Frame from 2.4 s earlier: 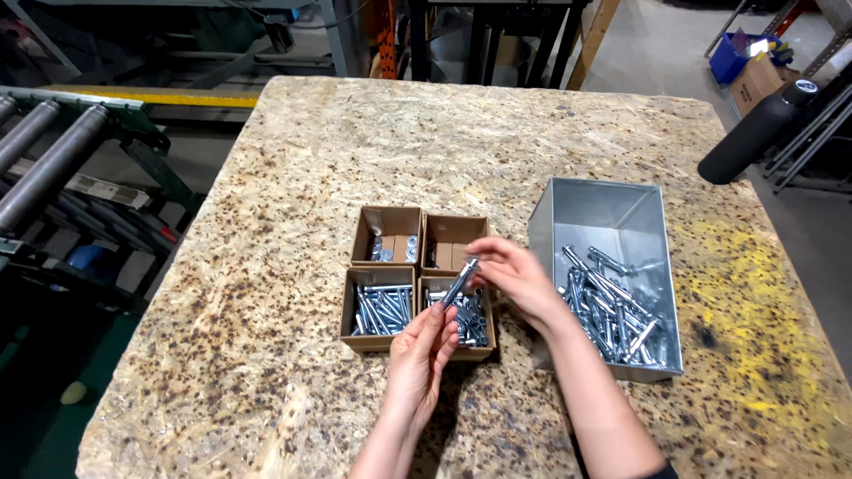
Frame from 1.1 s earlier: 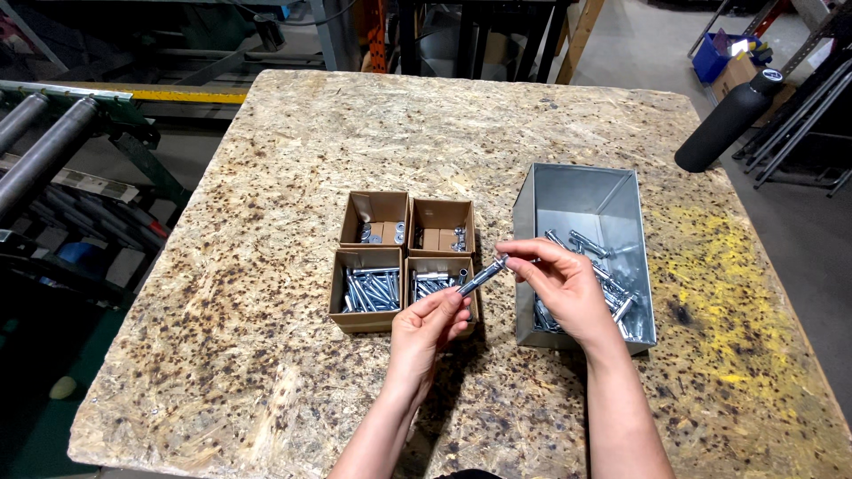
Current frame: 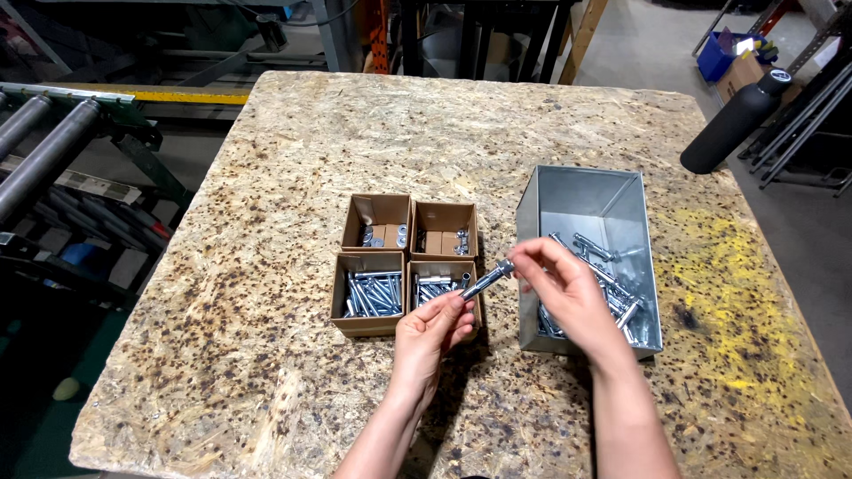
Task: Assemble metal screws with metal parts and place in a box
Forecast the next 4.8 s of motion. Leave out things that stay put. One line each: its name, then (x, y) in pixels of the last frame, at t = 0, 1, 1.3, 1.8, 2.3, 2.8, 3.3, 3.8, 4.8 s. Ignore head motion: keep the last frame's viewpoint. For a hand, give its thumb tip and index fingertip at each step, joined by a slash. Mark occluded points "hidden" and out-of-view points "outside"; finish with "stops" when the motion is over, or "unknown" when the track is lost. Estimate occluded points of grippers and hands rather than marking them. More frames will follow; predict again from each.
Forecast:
steel bolt with sleeve and washer: (486, 281) (489, 290) (489, 290) (490, 289) (489, 287) (496, 275) (513, 281) (599, 270) hidden
left hand: (459, 305)/(462, 292) (460, 306)/(466, 293) (459, 306)/(465, 293) (461, 306)/(467, 294) (463, 306)/(468, 294) (483, 302)/(476, 284) (522, 308)/(509, 291) (399, 283)/(395, 275) (371, 281)/(366, 277)
right hand: (515, 267)/(511, 266) (518, 290)/(505, 270) (521, 277)/(519, 292) (516, 282)/(524, 297) (512, 275)/(524, 297) (519, 253)/(520, 271) (530, 263)/(513, 260) (586, 275)/(592, 254) (559, 280)/(567, 268)

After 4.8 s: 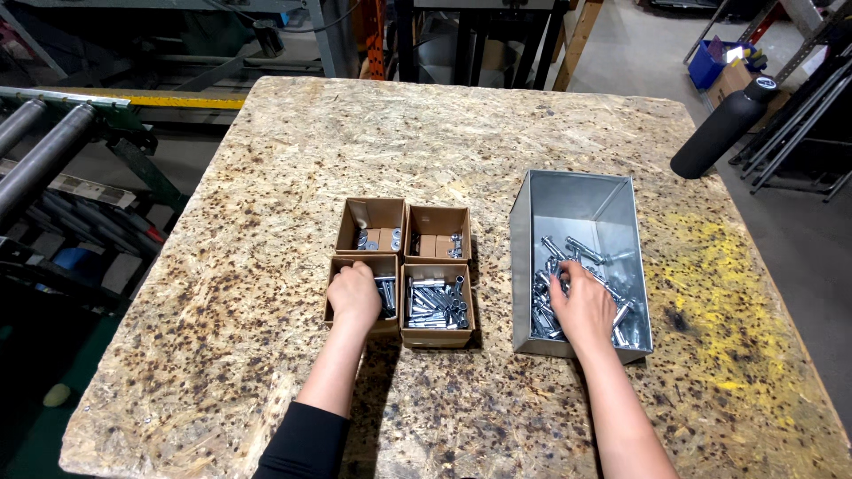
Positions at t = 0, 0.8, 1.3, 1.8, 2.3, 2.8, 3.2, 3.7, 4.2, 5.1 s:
steel bolt: hidden (421, 276) (430, 256) (416, 248) (428, 252) (433, 253) (443, 258) (461, 264) stops
steel sleeve: hidden hidden hidden hidden hidden hidden (478, 236) (488, 226) (503, 223) (460, 259)
left hand: (367, 284)/(362, 279) (387, 272)/(389, 271) (416, 284)/(424, 283) (403, 274)/(408, 272) (412, 275)/(418, 271) (417, 277)/(423, 272) (426, 281)/(431, 276) (442, 285)/(446, 278) (440, 285)/(444, 278) (441, 283)/(448, 272)
right hand: (553, 281)/(561, 270) (465, 299)/(462, 267) (440, 279)/(439, 253) (424, 314)/(430, 310) (426, 318)/(428, 317) (424, 317)/(433, 320) (482, 244)/(475, 225) (496, 228)/(489, 213) (513, 226)/(508, 210) (466, 256)/(460, 242)

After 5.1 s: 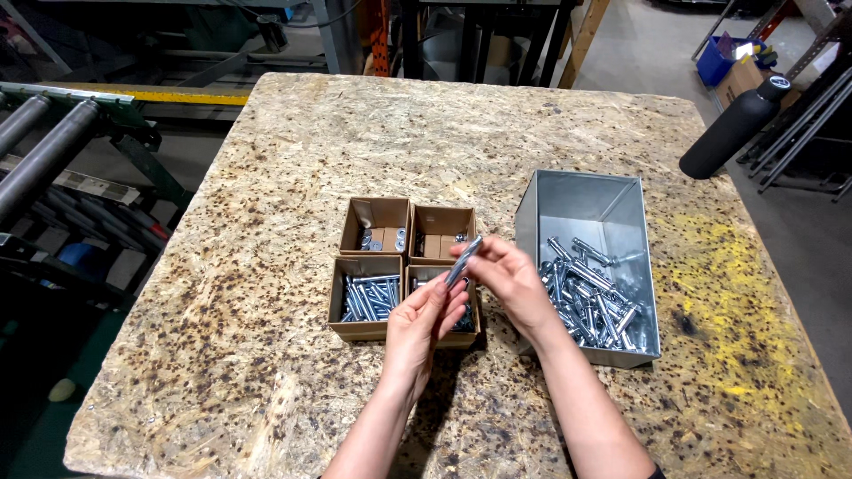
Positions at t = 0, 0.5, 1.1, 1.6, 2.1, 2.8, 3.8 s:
steel bolt: (462, 263) (419, 247) (399, 247) (404, 247) (450, 253) (440, 257) (438, 256)
steel sleeve: (463, 261) (419, 247) (399, 247) (404, 247) (450, 253) (440, 257) (438, 256)
small steel washer: hidden hidden hidden hidden (462, 227) (449, 240) (448, 239)
left hand: (444, 286)/(451, 274) (406, 275)/(415, 267) (384, 273)/(395, 266) (389, 272)/(398, 265) (433, 279)/(440, 270) (425, 282)/(434, 269) (422, 279)/(431, 269)
right hand: (470, 258)/(464, 244) (420, 213)/(409, 205) (376, 256)/(372, 243) (366, 226)/(361, 228) (471, 238)/(463, 219) (461, 216)/(451, 207) (422, 253)/(424, 251)

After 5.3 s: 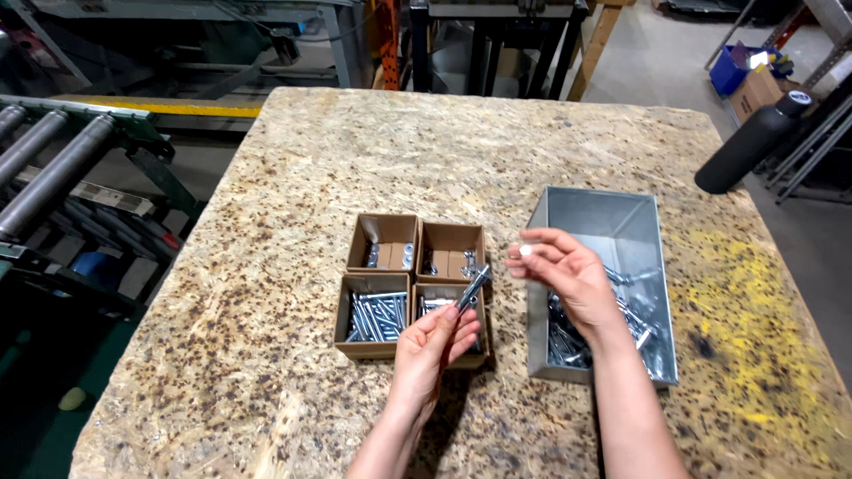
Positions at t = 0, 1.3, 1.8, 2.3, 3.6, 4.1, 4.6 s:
steel bolt: (471, 289) (508, 311) (508, 308) (505, 309) (508, 312) (511, 315) (519, 308)
steel sleeve: (471, 289) (507, 308) (508, 308) (505, 309) (508, 312) (511, 315) (519, 308)
small steel nut: (524, 250) (534, 295) (533, 290) (529, 294) (533, 300) (537, 304) (541, 292)
left hand: (453, 313)/(463, 303) (484, 328)/(491, 317) (485, 327)/(491, 315) (483, 327)/(489, 314) (483, 329)/(487, 316) (488, 331)/(492, 318) (491, 334)/(502, 320)
right hand: (524, 260)/(520, 239) (532, 288)/(533, 294) (544, 293)/(532, 282) (537, 295)/(528, 277) (537, 299)/(536, 312) (541, 297)/(538, 315) (524, 320)/(517, 303)

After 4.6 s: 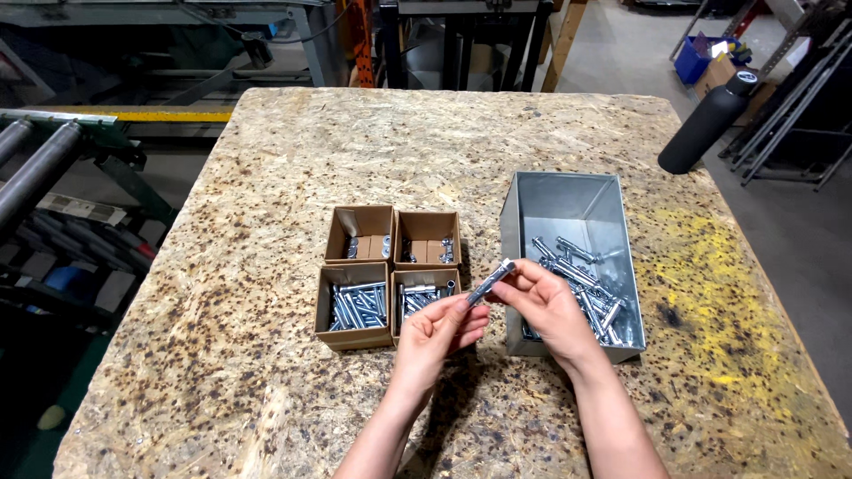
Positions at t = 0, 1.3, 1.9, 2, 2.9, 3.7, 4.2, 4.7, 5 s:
steel bolt: hidden hidden hidden hidden (482, 278) (447, 261) stops
left hand: (463, 309)/(474, 295) (374, 300)/(372, 290) (359, 307)/(364, 307) (358, 309)/(363, 310) (472, 295)/(462, 268) (427, 291)/(435, 280) stops
right hand: (493, 291)/(486, 277) (547, 262)/(543, 249) (540, 267)/(532, 256) (539, 268)/(532, 257) (469, 297)/(462, 278) (431, 303)/(418, 292) (431, 300)/(422, 292) (430, 301)/(422, 297) (420, 297)/(413, 295)

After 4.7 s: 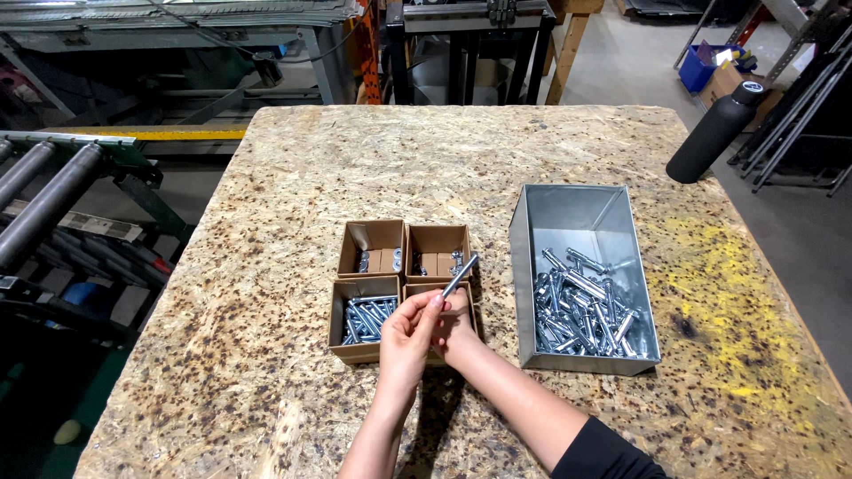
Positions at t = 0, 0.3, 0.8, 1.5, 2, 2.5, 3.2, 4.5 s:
steel bolt: (459, 277) (459, 278) (458, 281) (467, 287) (467, 287) (436, 277) (424, 277) (451, 281)
steel sleeve: hidden hidden (468, 272) (506, 251) (468, 286) (436, 277) (424, 277) (451, 281)
left hand: (439, 303)/(444, 293) (438, 305)/(444, 295) (439, 309)/(446, 297) (446, 315)/(451, 301) (449, 315)/(454, 298) (420, 304)/(427, 296) (407, 300)/(416, 296) (434, 310)/(439, 300)
right hand: (444, 314)/(437, 310) (434, 310)/(427, 308) (464, 277)/(464, 276) (509, 250)/(501, 243) (466, 297)/(453, 278) (389, 252)/(389, 257) (372, 274)/(358, 261) (474, 268)/(469, 249)

